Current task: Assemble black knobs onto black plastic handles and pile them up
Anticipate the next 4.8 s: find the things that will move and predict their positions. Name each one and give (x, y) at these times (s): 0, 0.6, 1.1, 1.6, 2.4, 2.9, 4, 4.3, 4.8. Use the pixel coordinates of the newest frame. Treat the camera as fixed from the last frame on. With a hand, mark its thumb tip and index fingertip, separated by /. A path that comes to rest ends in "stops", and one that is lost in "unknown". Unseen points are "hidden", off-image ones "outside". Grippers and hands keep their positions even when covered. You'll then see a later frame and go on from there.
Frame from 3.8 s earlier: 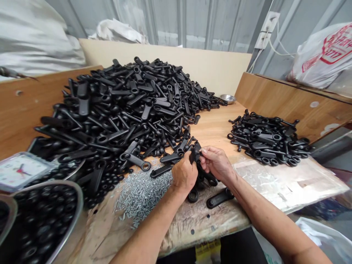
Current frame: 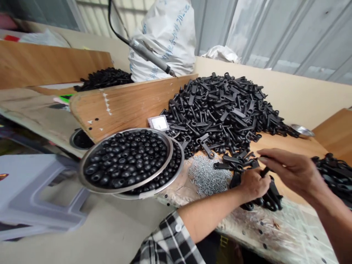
black plastic handle: (265, 172) (255, 166) (255, 165) (253, 166) (256, 168) (253, 167) (256, 166) stops
small round black knob: hidden (272, 172) (278, 172) (279, 172) (279, 173) (278, 172) (280, 172) (280, 171) (283, 175)
left hand: (270, 174)/(271, 176) (263, 171)/(263, 171) (262, 171)/(261, 172) (260, 170)/(257, 170) (260, 172)/(255, 170) (260, 170)/(256, 169) (263, 171)/(258, 170) (260, 171)/(256, 167) (264, 174)/(258, 170)
right hand: (263, 161)/(258, 156) (277, 172)/(270, 171) (284, 173)/(276, 171) (285, 171)/(276, 172) (284, 171)/(278, 177) (284, 171)/(277, 171) (286, 170)/(278, 171) (286, 171)/(277, 171) (289, 172)/(281, 173)

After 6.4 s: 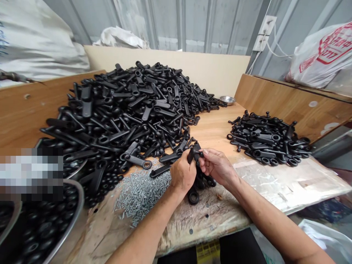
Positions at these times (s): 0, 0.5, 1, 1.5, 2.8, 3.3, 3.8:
black plastic handle: (193, 153) (193, 153) (194, 154) (196, 155) hidden (243, 200) (296, 116)
small round black knob: (201, 154) (201, 154) (202, 155) (203, 156) hidden hidden (282, 112)
right hand: (204, 151)/(199, 154) (204, 153)/(199, 151) (204, 152)/(201, 154) (205, 152)/(204, 157) (245, 189)/(235, 164) (254, 213)/(243, 202) (304, 115)/(308, 109)

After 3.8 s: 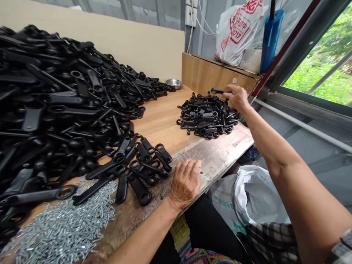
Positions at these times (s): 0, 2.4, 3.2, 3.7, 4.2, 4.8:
black plastic handle: hidden hidden (151, 151) (152, 152) (147, 151) (131, 150)
small round black knob: hidden hidden outside (158, 128) (157, 143) (159, 138)
right hand: (226, 90)/(227, 85) outside outside (156, 132)/(158, 125) (159, 147)/(154, 143) (161, 139)/(156, 136)

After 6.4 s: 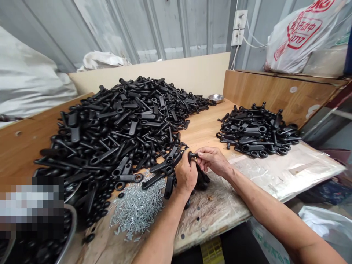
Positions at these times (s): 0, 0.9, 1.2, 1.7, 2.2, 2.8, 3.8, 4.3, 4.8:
black plastic handle: (190, 158) (214, 170) (217, 176) (224, 187) hidden hidden hidden hidden hidden
black plastic handle: hidden hidden hidden hidden (199, 167) (195, 170) (195, 170) (192, 166) (190, 162)
left hand: (191, 159)/(191, 152) (208, 176)/(211, 162) (223, 195)/(224, 195) (225, 186)/(223, 176) (228, 187)/(227, 172) (237, 204)/(232, 203) (210, 166)/(209, 166) unknown
right hand: (199, 154)/(197, 157) (214, 141)/(208, 138) (212, 167)/(207, 157) (230, 183)/(225, 178) (264, 105)/(268, 96) (202, 166)/(200, 165) (169, 157)/(168, 153) (121, 198)/(118, 201) (156, 149)/(152, 147)

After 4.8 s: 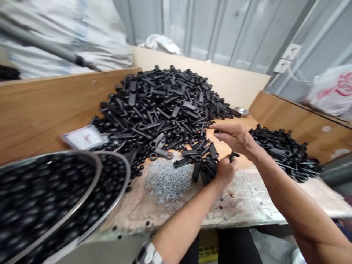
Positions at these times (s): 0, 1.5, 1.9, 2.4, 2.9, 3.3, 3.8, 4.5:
black plastic handle: (232, 157) (227, 149) (227, 150) (227, 151) (259, 185) (259, 189) hidden hidden
small round black knob: (217, 132) (237, 153) (235, 153) (237, 157) hidden hidden hidden hidden
left hand: (238, 163)/(239, 164) (224, 155)/(223, 153) (223, 157)/(222, 154) (223, 159)/(221, 157) (244, 186)/(246, 177) (245, 191)/(245, 188) (256, 188)/(257, 168) (260, 199)/(255, 200)
right hand: (218, 135)/(211, 132) (240, 152)/(236, 156) (238, 152)/(236, 159) (237, 155)/(237, 158) (278, 159)/(266, 149) (260, 188)/(251, 183) (291, 135)/(289, 135) (245, 153)/(244, 150)

